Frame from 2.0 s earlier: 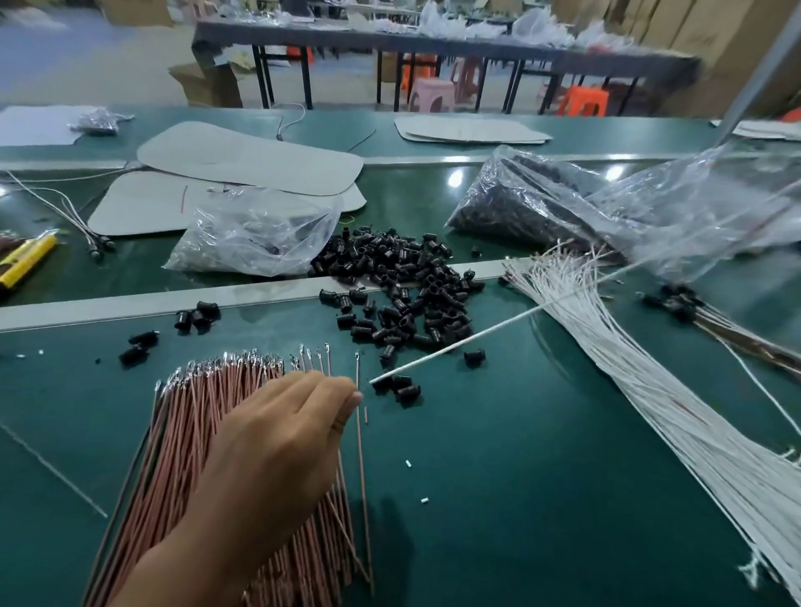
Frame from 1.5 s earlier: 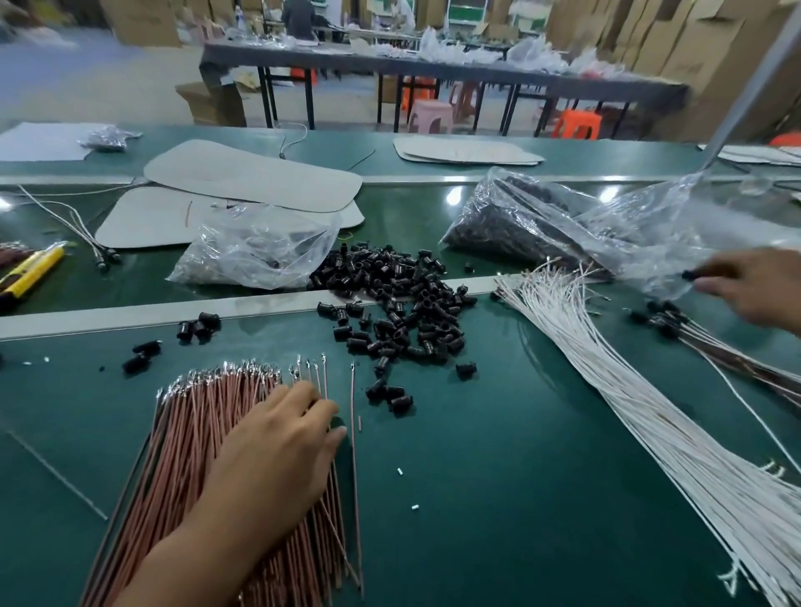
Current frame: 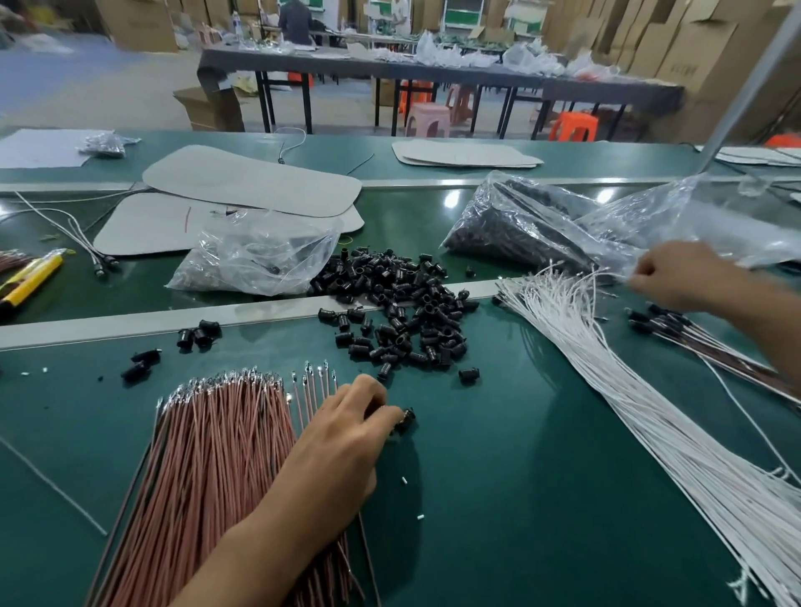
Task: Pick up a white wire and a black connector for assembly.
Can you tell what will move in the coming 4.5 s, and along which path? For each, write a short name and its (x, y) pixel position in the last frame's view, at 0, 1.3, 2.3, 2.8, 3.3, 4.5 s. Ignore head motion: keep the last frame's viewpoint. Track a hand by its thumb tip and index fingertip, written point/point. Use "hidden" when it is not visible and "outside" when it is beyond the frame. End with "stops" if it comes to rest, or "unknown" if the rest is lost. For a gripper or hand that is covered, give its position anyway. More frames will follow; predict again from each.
black plastic connector: (373, 408) (344, 405) (310, 400) (295, 398) (324, 386) (356, 400)
long white wire: hidden (447, 350) (497, 295) hidden hidden (588, 479)
left hand: (365, 456)/(393, 426) (381, 394)/(393, 362) (279, 366)/(293, 361) (331, 392)/(341, 372) (342, 409)/(341, 367) (350, 418)/(364, 391)
right hand: (630, 276)/(642, 288) (472, 347)/(471, 369) (692, 273)/(663, 269) unknown

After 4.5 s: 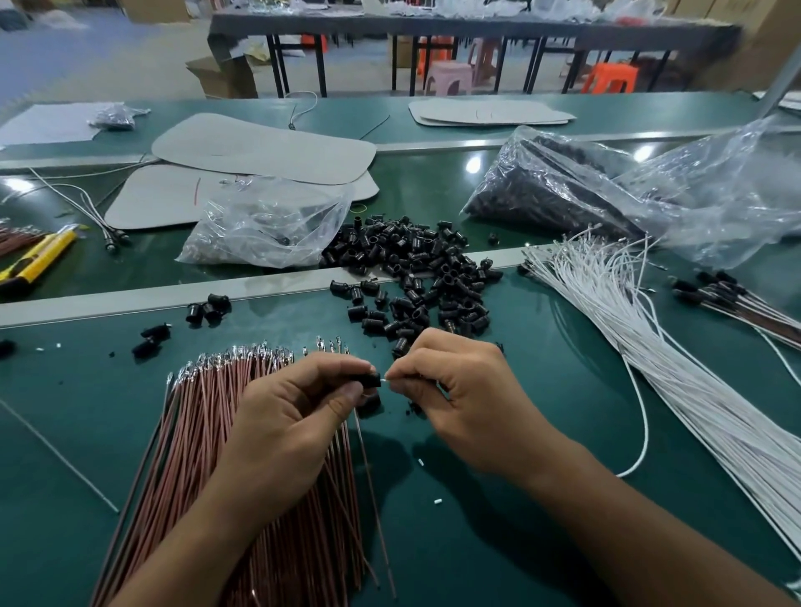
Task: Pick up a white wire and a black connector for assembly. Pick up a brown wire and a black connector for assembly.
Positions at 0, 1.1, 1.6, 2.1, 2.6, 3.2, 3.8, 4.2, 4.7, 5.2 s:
black plastic connector: (365, 380) (368, 374) (374, 381) (400, 358) (375, 382) (298, 345) (342, 371) (341, 370) (347, 376) (360, 381)
long white wire: (628, 471) (613, 470) (601, 465) (579, 425) (232, 471) (338, 320) (175, 512) (173, 514) (180, 505) (189, 498)
short brown wire: hidden hidden (374, 490) (374, 490) (374, 490) (379, 382) (430, 358) (429, 357) (427, 364) (412, 373)
left hand: (360, 400)/(375, 371) (359, 391)/(370, 366) (361, 394)/(362, 362) (309, 351)/(319, 352) (394, 387)/(395, 347) (302, 352)/(323, 348) (342, 377)/(355, 357) (339, 377)/(353, 359) (347, 385)/(360, 360) (359, 391)/(358, 368)
right hand: (394, 375)/(392, 377) (398, 370)/(384, 368) (392, 378)/(382, 350) (407, 362)/(400, 356) (390, 369)/(379, 358) (363, 476)/(360, 482) (411, 353)/(411, 355) (413, 353)/(413, 356) (408, 358)/(408, 360) (391, 371)/(391, 374)

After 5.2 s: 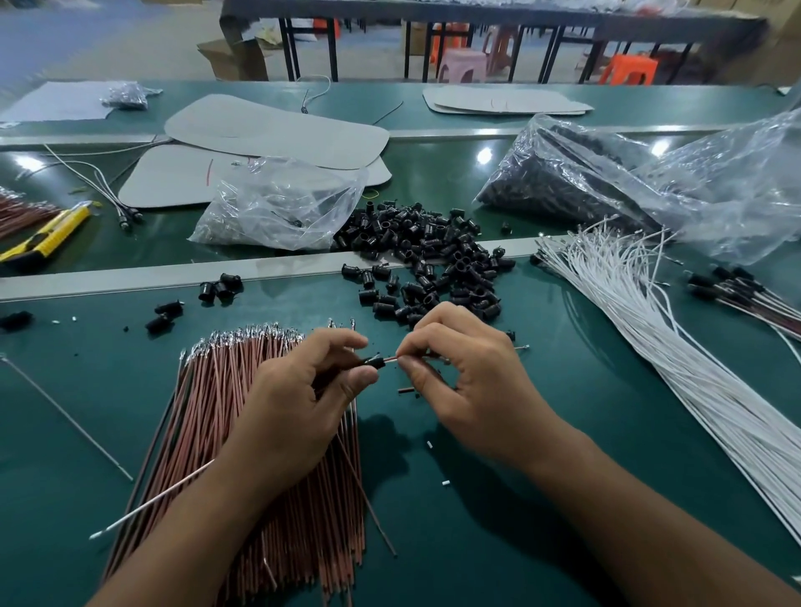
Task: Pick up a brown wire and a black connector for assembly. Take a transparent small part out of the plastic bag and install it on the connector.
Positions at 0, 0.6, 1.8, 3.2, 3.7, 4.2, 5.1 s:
black plastic connector: (373, 362) (404, 352) (366, 362) hidden hidden hidden hidden
long white wire: (204, 468) (194, 452) (186, 461) (138, 508) (101, 521) (83, 515) (193, 467)
short brown wire: (425, 355) (370, 359) (197, 441) (223, 435) (225, 429) (211, 430) (246, 426)
left hand: (372, 371)/(371, 349) (354, 349)/(341, 372) (359, 378)/(372, 358) (369, 359)/(376, 353) (367, 357)/(377, 347) (346, 340)/(357, 362) (376, 377)/(385, 372)
right hand: (403, 354)/(403, 356) (404, 349)/(402, 343) (434, 354)/(428, 338) (364, 267)/(354, 253) (293, 221)/(301, 239) (303, 200)/(294, 200) (387, 368)/(380, 366)

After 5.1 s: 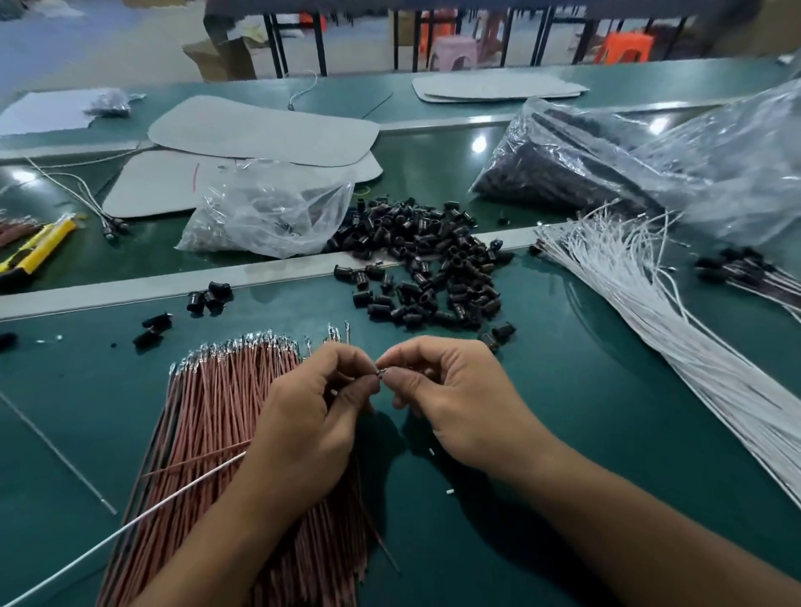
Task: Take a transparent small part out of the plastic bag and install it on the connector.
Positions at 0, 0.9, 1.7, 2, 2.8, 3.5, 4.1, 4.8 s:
small transparent bulb: hidden hidden (393, 346) (393, 349) (389, 354) (390, 362) (390, 364) (389, 370)
left hand: (372, 385)/(380, 380) (367, 365)/(375, 369) (381, 377)/(387, 359) (374, 369)/(381, 365) (379, 373)/(385, 371) (383, 376)/(382, 354) (379, 375)/(382, 369) (381, 381)/(386, 368)
right hand: (384, 374)/(376, 373) (381, 378)/(385, 387) (399, 349)/(391, 336) (400, 349)/(390, 337) (396, 356)/(386, 343) (396, 364)/(386, 345) (397, 368)/(388, 350) (398, 368)/(386, 354)

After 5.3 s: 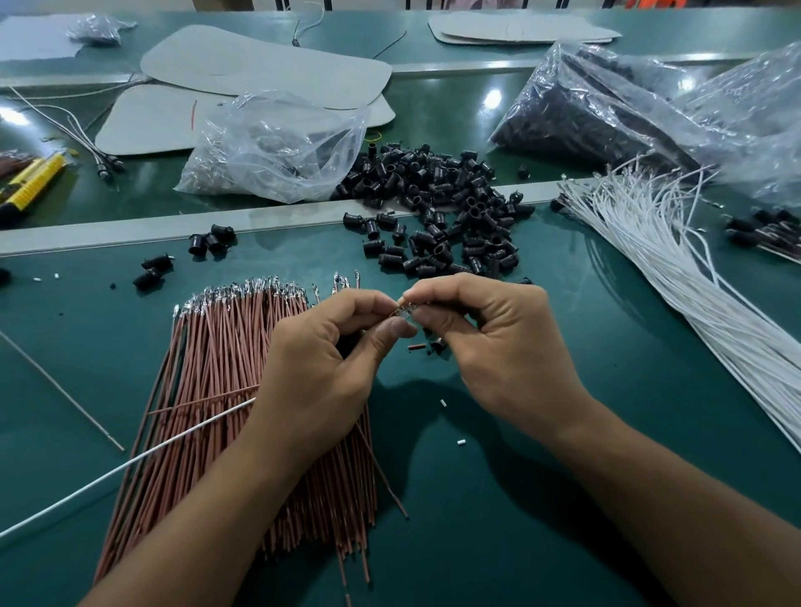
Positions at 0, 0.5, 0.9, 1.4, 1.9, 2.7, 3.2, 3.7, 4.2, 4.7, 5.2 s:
black plastic connector: hidden hidden hidden hidden hidden (381, 332) (374, 342) (372, 349) (374, 355) (377, 348) (380, 340)
long white wire: (188, 432) (185, 428) (190, 428) (196, 420) (195, 426) (391, 309) (386, 319) (381, 329) (383, 334) (311, 408) (222, 500)
short brown wire: (244, 389) (241, 390) (243, 389) (247, 385) (244, 392) (360, 388) (352, 389) (352, 388) (345, 409) (375, 362) (402, 319)
small transparent bulb: (407, 314) (405, 312) (408, 315) (402, 304) (402, 311) (384, 269) (381, 274) (384, 274) (386, 280) (400, 336) (430, 305)
left hand: (405, 325)/(404, 307) (404, 323)/(408, 307) (402, 329)/(406, 312) (406, 318)/(412, 305) (401, 311)/(416, 301) (382, 299)/(391, 281) (379, 299)/(384, 290) (380, 299)/(384, 289) (389, 301)/(389, 289) (400, 347)/(412, 349) (370, 355)/(390, 354)
right hand: (417, 312)/(405, 296) (420, 308)/(408, 293) (421, 309)/(409, 296) (416, 298)/(406, 285) (412, 309)/(398, 288) (399, 296)/(397, 293) (394, 310)/(387, 284) (389, 310)/(387, 291) (389, 316)/(382, 299) (403, 331)/(393, 322) (438, 300)/(428, 300)

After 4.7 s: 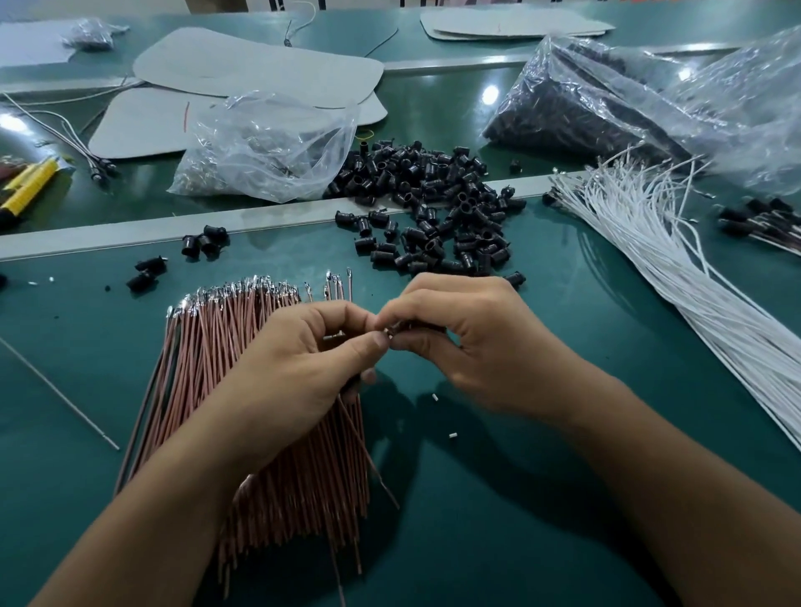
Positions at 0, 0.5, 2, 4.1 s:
black plastic connector: (366, 343) (369, 335) (381, 328) outside
long white wire: (301, 405) (213, 496) hidden hidden
short brown wire: (364, 358) (390, 315) hidden hidden
small transparent bulb: (389, 332) (419, 301) (401, 321) hidden
left hand: (388, 342)/(401, 344) (358, 351)/(379, 350) (390, 356)/(396, 329) (383, 340)/(375, 355)
right hand: (393, 327)/(383, 318) (427, 295)/(417, 295) (408, 313)/(398, 312) outside

